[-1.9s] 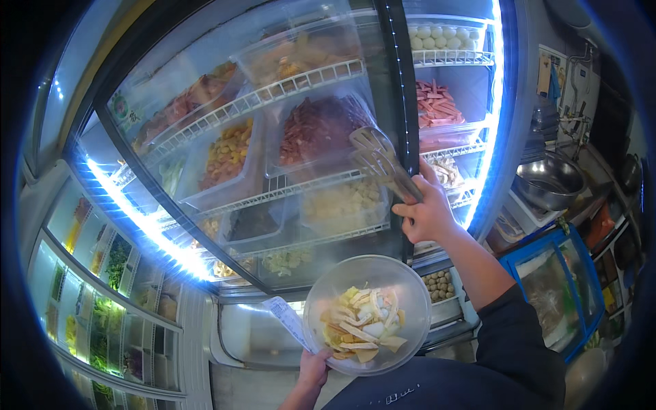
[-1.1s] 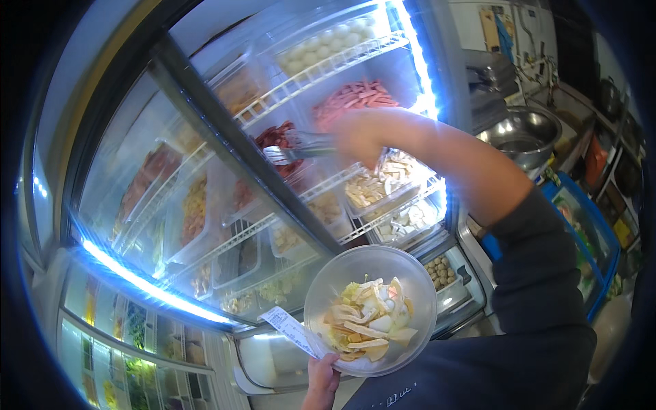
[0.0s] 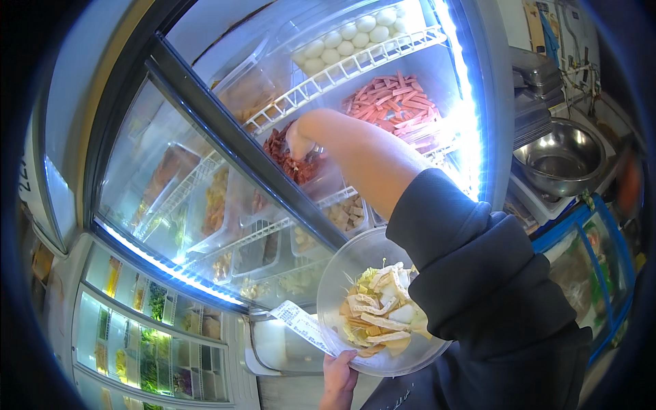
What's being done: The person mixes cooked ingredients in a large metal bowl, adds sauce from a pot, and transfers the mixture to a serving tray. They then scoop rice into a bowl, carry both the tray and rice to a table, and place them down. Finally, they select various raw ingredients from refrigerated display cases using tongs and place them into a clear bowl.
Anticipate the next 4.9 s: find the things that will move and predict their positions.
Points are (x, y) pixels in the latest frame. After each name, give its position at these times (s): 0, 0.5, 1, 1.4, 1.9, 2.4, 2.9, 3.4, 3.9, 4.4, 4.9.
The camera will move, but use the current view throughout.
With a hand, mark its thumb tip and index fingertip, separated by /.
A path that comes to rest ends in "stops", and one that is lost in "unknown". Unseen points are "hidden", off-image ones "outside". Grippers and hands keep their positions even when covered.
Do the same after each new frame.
clear plastic bowl of ingredients: (387, 303) (387, 300) (399, 286) (403, 280) (399, 281) (407, 277) (409, 277) (404, 280) (407, 274) (404, 273) (403, 279)
slotted metal tongs: (316, 150) (325, 145) (338, 138) (343, 145) (299, 176) (337, 130) (427, 203) (367, 114) (343, 124) (397, 187) (387, 187)
white paper order receipt: (308, 328) (305, 324) (309, 307) (313, 300) (315, 301) (318, 299) (315, 302) (317, 302) (322, 297) (317, 296) (319, 310)
few red sausage slices: hidden (287, 158) (302, 146) (426, 298) (427, 298) (430, 295) (421, 294) (414, 298) (416, 294) stops
red sausage slice: hidden hidden hidden hidden (286, 155) (300, 144) (409, 259) (406, 267) (409, 262) (407, 261) (400, 262)
clump of red sausage slices: hidden hidden hidden hidden hidden hidden hidden (308, 152) (301, 152) (353, 231) (395, 273)
left hand: (355, 353)/(339, 330) (357, 351)/(339, 328) (357, 338)/(346, 316) (358, 331)/(346, 307) (359, 330)/(350, 312) (362, 328)/(353, 308) (366, 330)/(348, 305) (367, 329)/(350, 303) (367, 323)/(355, 303) (362, 325)/(349, 300) (371, 332)/(357, 313)
right hand: (298, 161)/(303, 152) (309, 171)/(304, 162) (409, 144)/(387, 150) (429, 146)/(397, 156) (324, 177)/(318, 168) (412, 132)/(391, 140) (487, 184)/(477, 184) (417, 121)/(395, 120) (380, 130)/(367, 127) (474, 185)/(448, 197) (463, 196)/(450, 206)

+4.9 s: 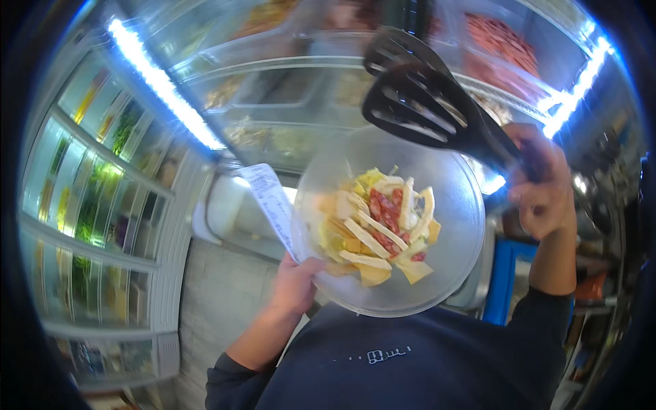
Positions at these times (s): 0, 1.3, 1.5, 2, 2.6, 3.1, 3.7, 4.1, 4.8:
clear plastic bowl of ingredients: (388, 220) (338, 253) (336, 252) (302, 225) (310, 194) (307, 192) stops
slotted metal tongs: (451, 111) (187, 136) (191, 133) (364, 94) (338, 70) (183, 25) (168, 29) (182, 3) (209, 13)
white paper order receipt: (275, 208) (349, 330) (355, 327) (273, 290) (247, 230) (245, 240) (244, 241) (238, 239) (240, 252)
white-framed hinged glass fridge door: (97, 197) (253, 87) (258, 78) (331, 31) (421, 61) stops
clump of red sausage slices: (383, 208) (332, 252) (331, 253) (295, 223) (306, 189) (302, 186) (299, 182) (302, 180) (295, 183)
bunch of yellow tofu skin sticks: hidden hidden hidden hidden (153, 64) (153, 64) (139, 64) (150, 41) (301, 220)
left hand: (324, 263)/(316, 231) (381, 286)/(359, 297) (382, 281)/(361, 294) (313, 269)/(295, 268) (292, 239)/(282, 226) (291, 242)/(275, 230) (289, 243)/(275, 229) (287, 247)/(270, 228) (292, 246)/(274, 232)
right hand: (524, 191)/(515, 193) (239, 134)/(232, 136) (240, 134)/(234, 134) (358, 126)/(348, 101) (389, 126)/(376, 123) (218, 10)/(208, 17) (202, 12)/(208, 7) outside outside

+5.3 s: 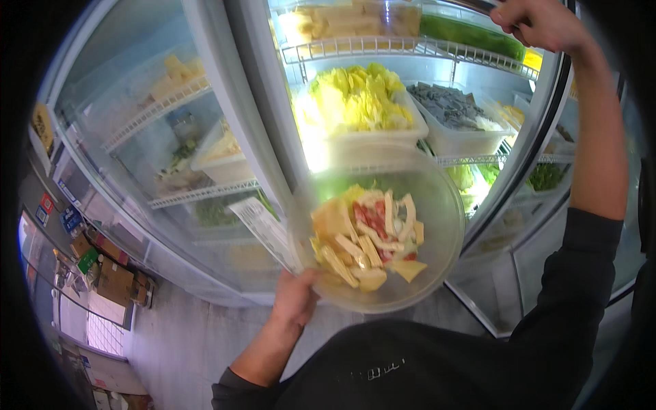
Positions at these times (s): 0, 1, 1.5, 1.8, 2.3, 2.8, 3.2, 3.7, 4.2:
clear plastic bowl of ingredients: (376, 227) (371, 241) stops
slotted metal tongs: (480, 5) (340, 160) (355, 158) (360, 158) stops
white paper order receipt: (266, 234) (274, 236) (270, 232) (271, 225) stops
bunch of yellow tofu skin sticks: (351, 256) (341, 259) (338, 253) stops
bunch of yellow tofu skin sticks: (339, 74) (330, 218) (338, 218) stops
left hand: (321, 272)/(313, 244) (308, 268)/(312, 256) (290, 254)/(300, 246) (283, 245)/(298, 240) (280, 241)/(296, 236) (280, 242)/(295, 236) (281, 242)/(296, 236) (288, 244)/(299, 237) (287, 245)/(299, 239)
right hand: (516, 29)/(507, 26) (392, 189)/(380, 190) (397, 189)/(388, 188) stops

